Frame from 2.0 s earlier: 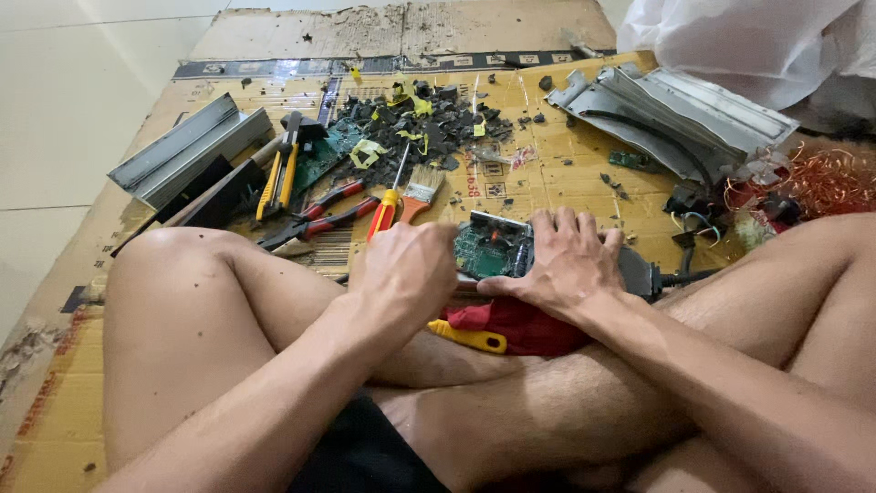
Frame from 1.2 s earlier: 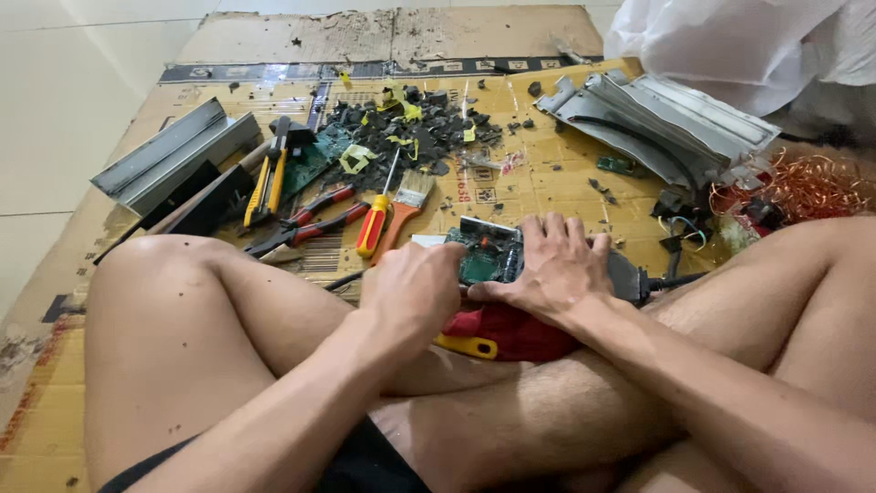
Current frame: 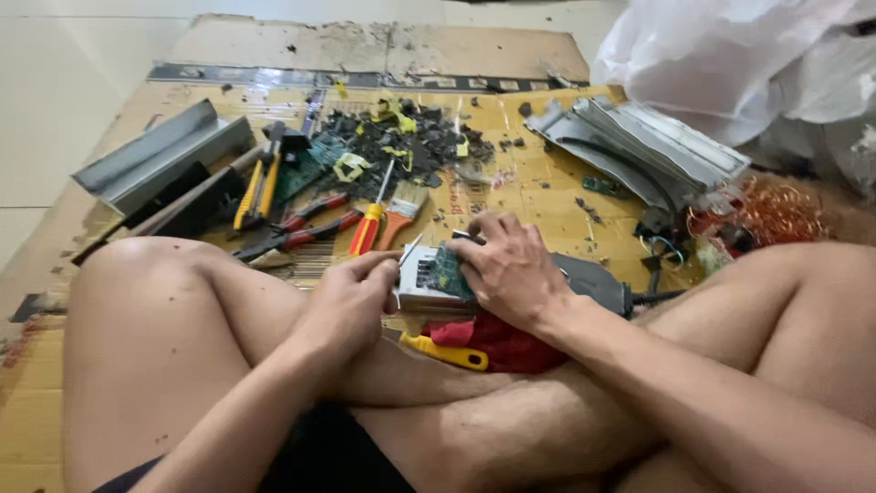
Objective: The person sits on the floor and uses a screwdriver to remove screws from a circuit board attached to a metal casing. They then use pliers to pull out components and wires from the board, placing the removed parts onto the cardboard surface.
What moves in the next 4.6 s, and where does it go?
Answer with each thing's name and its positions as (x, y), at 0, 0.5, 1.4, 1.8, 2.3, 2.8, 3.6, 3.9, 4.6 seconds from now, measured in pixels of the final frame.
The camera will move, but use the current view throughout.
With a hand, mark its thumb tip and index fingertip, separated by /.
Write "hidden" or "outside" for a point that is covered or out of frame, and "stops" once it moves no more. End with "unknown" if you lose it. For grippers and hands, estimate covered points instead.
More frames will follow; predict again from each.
wooden-handled screwdriver: (397, 264) (388, 260) (425, 290) (429, 289) (418, 294) stops
left hand: (392, 264)/(405, 260) (386, 253)/(399, 254) (443, 300)/(455, 295) (434, 290)/(448, 282) stops
right hand: (463, 268)/(461, 252) (454, 255)/(465, 252) (466, 299)/(504, 250) (466, 303)/(507, 254) (464, 276)/(474, 258) (464, 278)/(474, 268) (462, 274)/(460, 265) (459, 273)/(455, 266) (462, 266)/(466, 266)

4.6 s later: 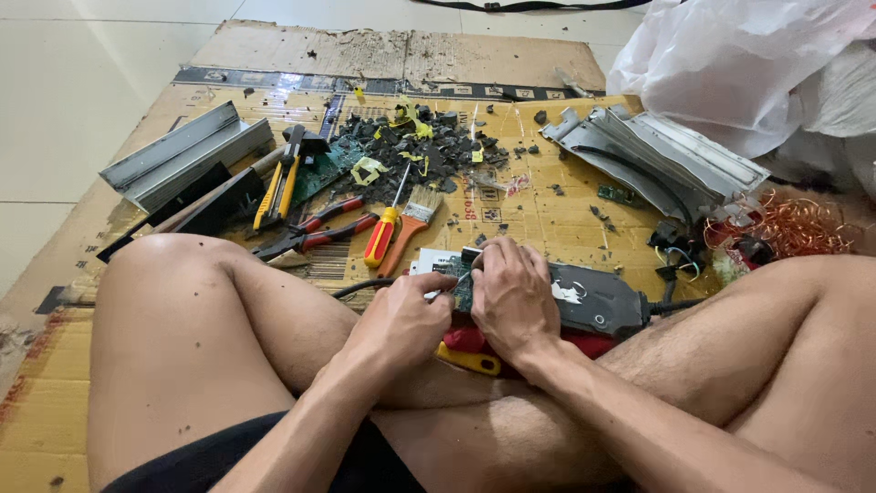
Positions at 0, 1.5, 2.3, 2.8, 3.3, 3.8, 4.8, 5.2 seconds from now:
green circuit board with dark housing: (543, 290) (527, 290) stops
wooden-handled screwdriver: (434, 293) (482, 254) (482, 252) (482, 250) (495, 253) (507, 256) (490, 255) (488, 253)
left hand: (445, 294)/(459, 284) (468, 275)/(468, 284) (473, 314)/(480, 328) (453, 273)/(460, 284) (485, 246)/(478, 264) (482, 243)/(474, 262) (479, 260)/(483, 260) (460, 241)/(463, 246)
right hand: (476, 271)/(481, 272) (494, 325)/(524, 263) stops

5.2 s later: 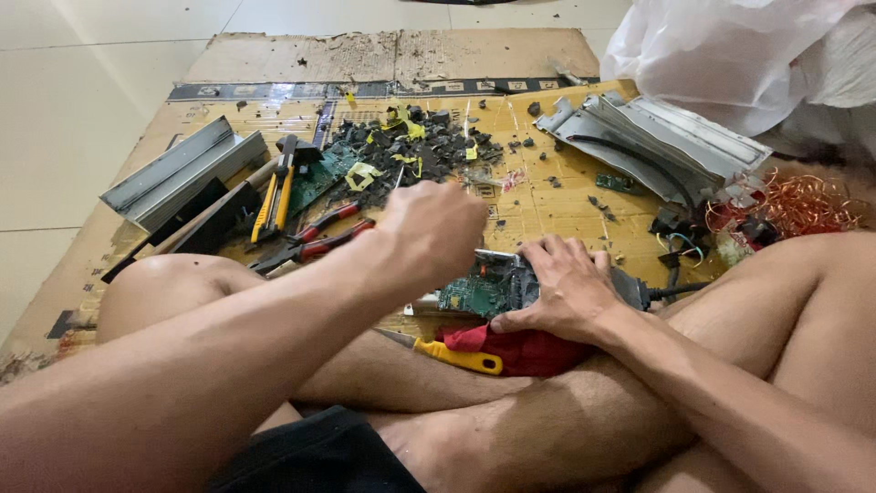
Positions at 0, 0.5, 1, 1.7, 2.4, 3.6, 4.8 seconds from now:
wooden-handled screwdriver: (482, 252) (478, 234) (474, 216) (393, 249) (399, 267) hidden (464, 272)
left hand: (453, 241)/(456, 246) (473, 241)/(474, 242) (521, 178)/(509, 181) (382, 222)/(385, 243) (388, 245)/(417, 270) (469, 291)/(477, 290) (445, 295)/(448, 298)
right hand: (491, 328)/(518, 260) (498, 333)/(518, 259) (496, 330)/(520, 260) (494, 284)/(497, 280) (488, 236)/(503, 240) (481, 298)/(502, 260) (489, 268)/(508, 266)

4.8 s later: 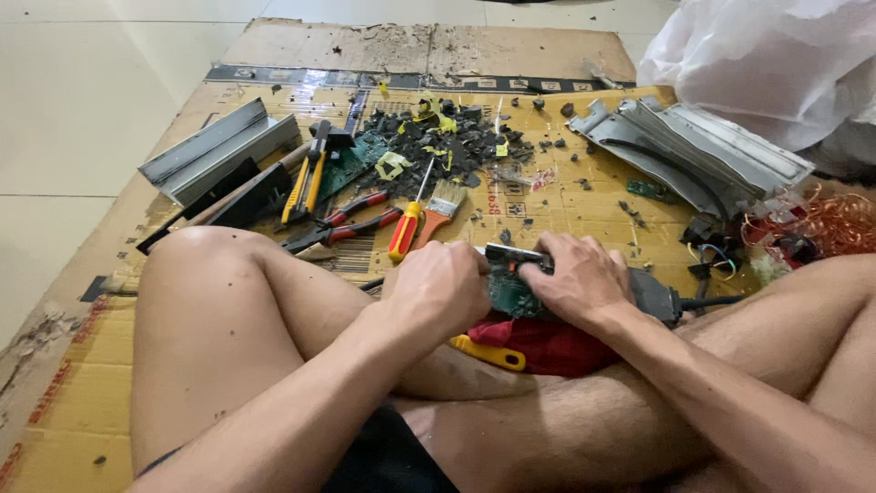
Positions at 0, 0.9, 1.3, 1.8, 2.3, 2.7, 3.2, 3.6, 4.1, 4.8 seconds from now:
green circuit board with dark housing: (541, 283) (541, 284) (538, 287) (545, 276) (547, 274) (553, 270) (550, 271) (553, 265) stops
wooden-handled screwdriver: (495, 266) hidden hidden hidden (425, 272) (440, 247) (425, 285) stops
red and black pliers: (338, 225) (338, 225) (338, 225) (338, 225) (338, 225) (338, 225) (378, 212) (404, 209) (415, 235) (405, 246)
left hand: (478, 286)/(479, 290) (493, 285)/(497, 293) (506, 256)/(497, 265) (499, 269)/(504, 278) (418, 249)/(421, 249) (445, 285)/(442, 279) (381, 243)/(357, 216) (389, 247)/(396, 194) (416, 226)/(392, 243) (451, 229)/(410, 237)
right hand: (518, 264)/(537, 263) (522, 274)/(537, 263) (523, 274)/(536, 265) (530, 264)/(544, 255) (522, 253)/(547, 254) (532, 245)/(565, 249) (534, 315)/(569, 245) (530, 303)/(574, 242) (536, 305)/(577, 247) (540, 303)/(576, 244)

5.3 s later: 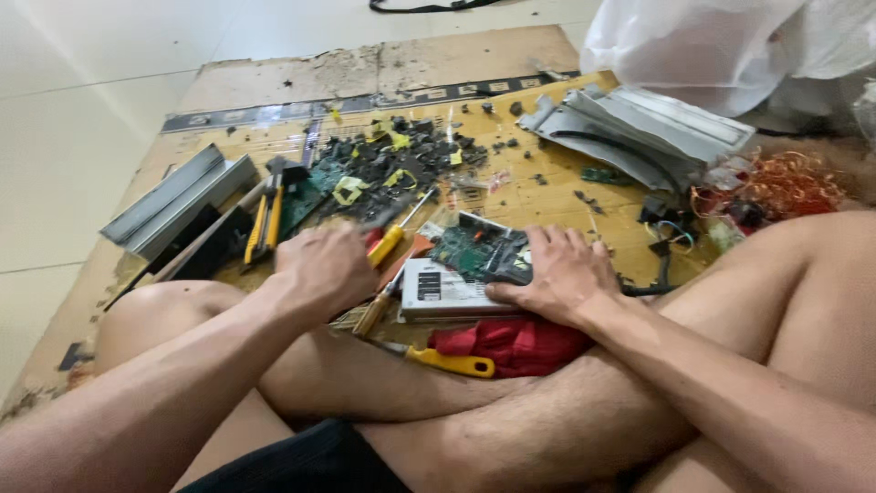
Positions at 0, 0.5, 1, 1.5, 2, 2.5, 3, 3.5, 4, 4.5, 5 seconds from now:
red and black pliers: (370, 236) (430, 259) (432, 262) (434, 264) (408, 247) (470, 244) (472, 247) (421, 274) (446, 244) (446, 238) (448, 248)
left hand: (374, 268)/(353, 272) (420, 274)/(396, 267) (441, 263)/(429, 268) (439, 292)/(429, 299) (419, 265)/(408, 261) (447, 266)/(426, 260) (444, 268)/(436, 280) (447, 278)/(434, 276) (418, 272)/(409, 261) (414, 249)/(401, 245) (412, 265)/(404, 275)

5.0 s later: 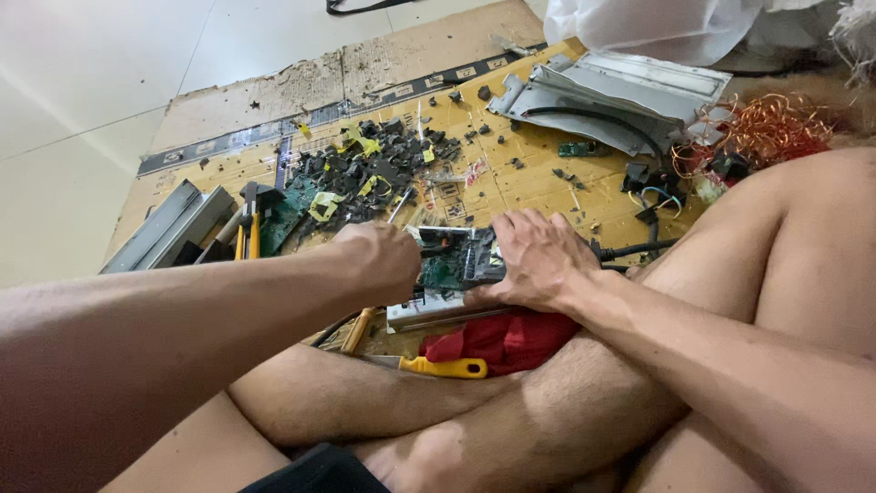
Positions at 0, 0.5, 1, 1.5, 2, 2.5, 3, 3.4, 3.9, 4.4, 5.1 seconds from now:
red and black pliers: (422, 249) (391, 231) (371, 272) (363, 259) (355, 275) (346, 291) (357, 296) (361, 300) (368, 307) (369, 238) (415, 248)
left hand: (394, 271)/(387, 282) (376, 253)/(369, 259) (423, 290)/(401, 286) (364, 270)/(348, 272) (377, 278)/(374, 281) (394, 308)/(370, 311) (398, 296)/(374, 308) (402, 273)/(389, 277) (421, 296)/(406, 299) (360, 244)/(352, 245) (385, 278)/(375, 281)
right hand: (470, 293)/(498, 233) (469, 289)/(500, 234) (466, 291)/(495, 237) (455, 318)/(481, 240) (454, 314)/(482, 238) (453, 300)/(484, 233) (458, 299)/(482, 234) (462, 300)/(483, 235) (455, 301)/(483, 233) stops

